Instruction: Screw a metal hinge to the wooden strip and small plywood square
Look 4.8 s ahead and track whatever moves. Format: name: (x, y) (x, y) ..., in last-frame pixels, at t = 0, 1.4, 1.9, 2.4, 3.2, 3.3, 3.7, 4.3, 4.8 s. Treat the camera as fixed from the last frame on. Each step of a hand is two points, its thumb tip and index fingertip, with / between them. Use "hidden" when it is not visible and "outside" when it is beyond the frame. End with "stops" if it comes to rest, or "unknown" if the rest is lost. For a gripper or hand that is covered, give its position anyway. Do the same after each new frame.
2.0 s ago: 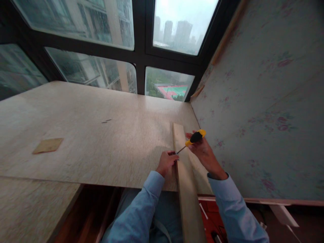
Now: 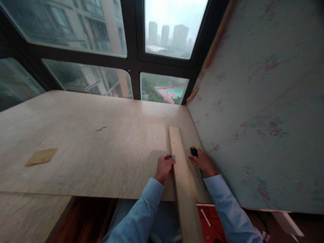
small plywood square: (42, 157) (42, 157) (42, 157) (42, 159) (94, 143) (104, 143) (147, 151) (161, 156) (160, 154)
left hand: (176, 160)/(176, 156) (173, 168)/(173, 159) (85, 157)/(90, 152) (46, 161)/(27, 159) (82, 146)/(96, 145) (94, 146)/(108, 144) (143, 156)/(146, 151) (163, 162)/(157, 153) (165, 158)/(154, 147)
right hand: (190, 155)/(194, 154) (178, 167)/(180, 155) (178, 158)/(177, 151) (178, 158)/(174, 155) (176, 159)/(172, 153) (176, 159)/(172, 153) (175, 160)/(172, 153) (176, 160)/(173, 152) (175, 157)/(171, 150)

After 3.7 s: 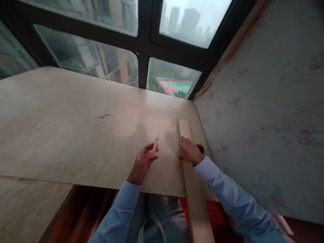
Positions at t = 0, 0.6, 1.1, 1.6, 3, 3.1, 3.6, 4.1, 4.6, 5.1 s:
small plywood square: (155, 145) (169, 151) (167, 148) (170, 146) (173, 148) stops
left hand: (152, 150)/(154, 145) (171, 158)/(164, 148) (172, 153)/(161, 142) (177, 151)/(164, 140) (179, 151)/(174, 146) (180, 151)/(175, 145) stops

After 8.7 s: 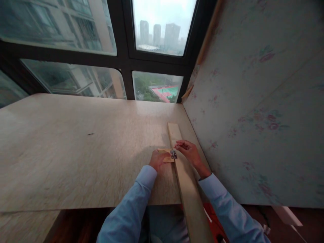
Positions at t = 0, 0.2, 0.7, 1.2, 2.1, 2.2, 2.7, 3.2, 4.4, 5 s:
yellow and black screwdriver: (192, 149) (192, 149) (192, 149) (192, 149) (193, 153) (194, 154) (201, 142) (193, 137) (188, 136) (186, 133)
right hand: (176, 147)/(176, 143) (173, 146)/(172, 146) (173, 150)/(168, 149) (171, 149)/(169, 151) (192, 157)/(194, 152) (191, 158)/(192, 154) (198, 148)/(199, 139) (189, 140)/(191, 135) (183, 140)/(187, 135) (179, 136)/(180, 132)

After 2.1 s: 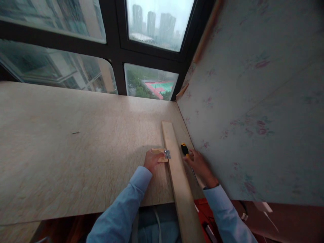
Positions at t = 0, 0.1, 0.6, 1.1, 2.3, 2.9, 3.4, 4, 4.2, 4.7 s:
yellow and black screwdriver: (186, 153) (187, 153) (196, 144) (188, 139) (183, 138) (181, 135) (179, 133) (182, 132) (181, 134) (183, 135)
right hand: (185, 156)/(187, 151) (184, 157)/(184, 153) (192, 150)/(193, 141) (184, 142)/(186, 136) (178, 142)/(182, 137) (174, 138)/(175, 133) (172, 138)/(176, 128) (178, 136)/(179, 131) (177, 137)/(178, 130) (179, 139)/(180, 129)

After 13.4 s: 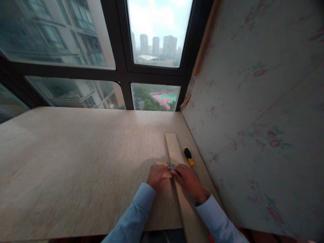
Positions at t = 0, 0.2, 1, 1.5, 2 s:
right hand: (172, 171)/(171, 175) (173, 170)/(173, 175) (191, 158)/(189, 160) (188, 161)/(190, 153) (185, 162)/(186, 155)

